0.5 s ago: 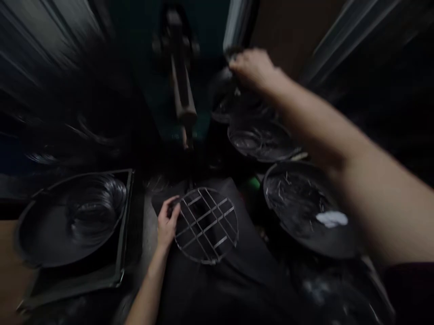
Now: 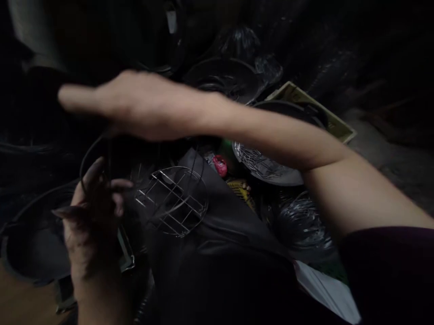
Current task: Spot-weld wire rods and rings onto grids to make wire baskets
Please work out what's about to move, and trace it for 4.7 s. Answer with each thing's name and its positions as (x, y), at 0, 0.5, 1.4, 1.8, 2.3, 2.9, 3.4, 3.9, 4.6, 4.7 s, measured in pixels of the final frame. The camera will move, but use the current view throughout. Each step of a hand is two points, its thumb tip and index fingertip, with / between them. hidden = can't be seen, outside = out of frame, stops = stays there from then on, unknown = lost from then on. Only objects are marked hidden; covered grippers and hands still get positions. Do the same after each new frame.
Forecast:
round wire grid: (174, 200) (174, 200) (176, 208) (177, 205) (175, 202) (157, 214) (165, 203) stops
wire ring: (139, 176) (169, 191) (179, 205) (176, 205) (174, 203) stops
grey cloth: hidden hidden hidden hidden hidden (209, 167) (204, 162) (196, 153) (208, 171) (209, 155)
right hand: (117, 101)/(116, 109) (179, 157)/(167, 151) (172, 176)/(163, 172) (184, 187)/(176, 171) (180, 186)/(173, 171) (214, 163)/(214, 159) (198, 157)/(196, 158) (194, 149)/(190, 146) (208, 174)/(208, 174) (209, 152)/(210, 153)

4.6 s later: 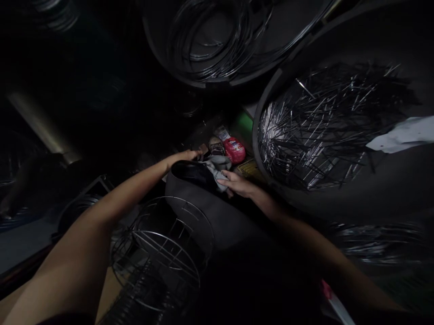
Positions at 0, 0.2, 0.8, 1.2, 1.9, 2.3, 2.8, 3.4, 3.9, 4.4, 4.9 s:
grey cloth: (217, 172) (215, 151) (216, 163) (218, 164) (209, 161) (214, 162) (217, 170) (216, 163) (216, 152) (213, 157) (210, 157)
left hand: (200, 164)/(202, 160) (203, 152)/(202, 150) (208, 160)/(211, 159) (207, 160)/(211, 159) (204, 162)/(209, 159) (207, 163)/(213, 157) (207, 166)/(214, 158) (206, 162)/(208, 155) (217, 161)/(209, 149) (204, 156)/(206, 150) (201, 157)/(208, 151)
right hand: (216, 178)/(216, 176) (215, 148)/(216, 147) (218, 159)/(211, 151) (217, 163)/(221, 162) (210, 166)/(209, 158) (213, 166)/(214, 158) (212, 170)/(213, 167) (217, 159)/(215, 158) (216, 143)/(214, 141) (211, 149)/(210, 148) (210, 160)/(210, 151)

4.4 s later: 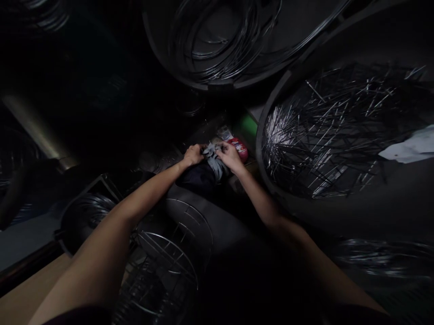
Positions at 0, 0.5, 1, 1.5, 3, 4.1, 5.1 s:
grey cloth: (214, 159) (211, 159) (213, 162) (215, 168) (215, 166) (208, 157) (221, 163)
left hand: (205, 158)/(207, 151) (202, 158)/(209, 152) (211, 168)/(213, 157) (206, 163)/(215, 151) (183, 168)/(188, 166) (207, 152)/(204, 155) unknown
right hand: (212, 151)/(211, 150) (210, 161)/(211, 152) (215, 163)/(213, 157) (210, 167)/(212, 163) (227, 166)/(226, 163) (216, 160)/(215, 152) (225, 167)/(221, 164)

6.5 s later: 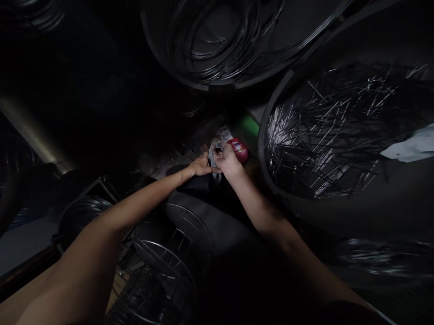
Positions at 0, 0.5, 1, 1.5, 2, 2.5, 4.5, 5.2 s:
grey cloth: (215, 158) (214, 162) (217, 164) (217, 170) (221, 175) (219, 169) (217, 169) hidden
left hand: (218, 169)/(214, 157) (203, 165)/(210, 163) (210, 166)/(209, 164) (199, 158)/(204, 158) (212, 174)/(217, 175) (219, 167)/(215, 167) (194, 161)/(196, 149) (107, 306)/(123, 264)
right hand: (217, 140)/(219, 142) (216, 172)/(210, 157) (221, 159)/(223, 159) (223, 186)/(223, 186) (221, 183)/(219, 183) (217, 177)/(216, 177) (221, 176)/(218, 171) (269, 201)/(269, 186)

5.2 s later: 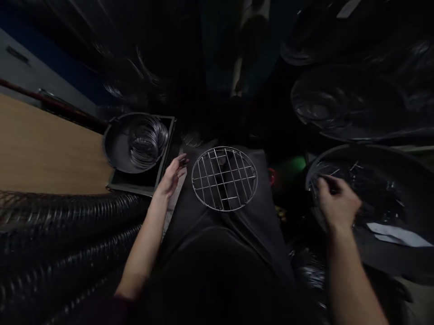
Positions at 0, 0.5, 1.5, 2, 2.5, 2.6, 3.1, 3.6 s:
round wire grid: (224, 179) (221, 177) (239, 177) stops
wire ring: (224, 179) (221, 178) (234, 175) stops
wire ring: hidden hidden (147, 141) (147, 143) (141, 138) (139, 136) (233, 176) (235, 175)
left hand: (180, 160)/(187, 156) (209, 162)/(207, 152) (152, 145)/(151, 145) (147, 147)/(146, 150) unknown
right hand: (314, 181)/(312, 181) (311, 199)/(314, 195) unknown

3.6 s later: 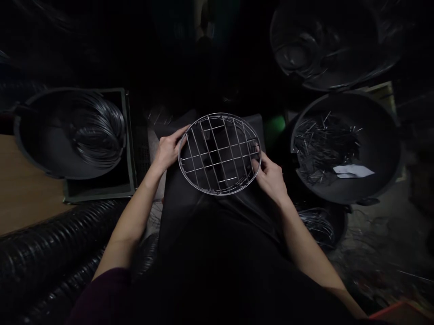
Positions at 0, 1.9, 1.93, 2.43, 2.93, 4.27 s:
round wire grid: (220, 153) (217, 153) (217, 151) (217, 149) (218, 143) (217, 133)
wire ring: (220, 154) (217, 156) (217, 154) (217, 152) (217, 151) (227, 133)
wire ring: (220, 154) (217, 156) (217, 154) (217, 153) (217, 152) (230, 131)
left hand: (187, 136)/(190, 125) (188, 137)/(189, 125) (188, 136)/(189, 124) (187, 137)/(188, 125) (187, 138)/(188, 127) (216, 152)/(222, 116)

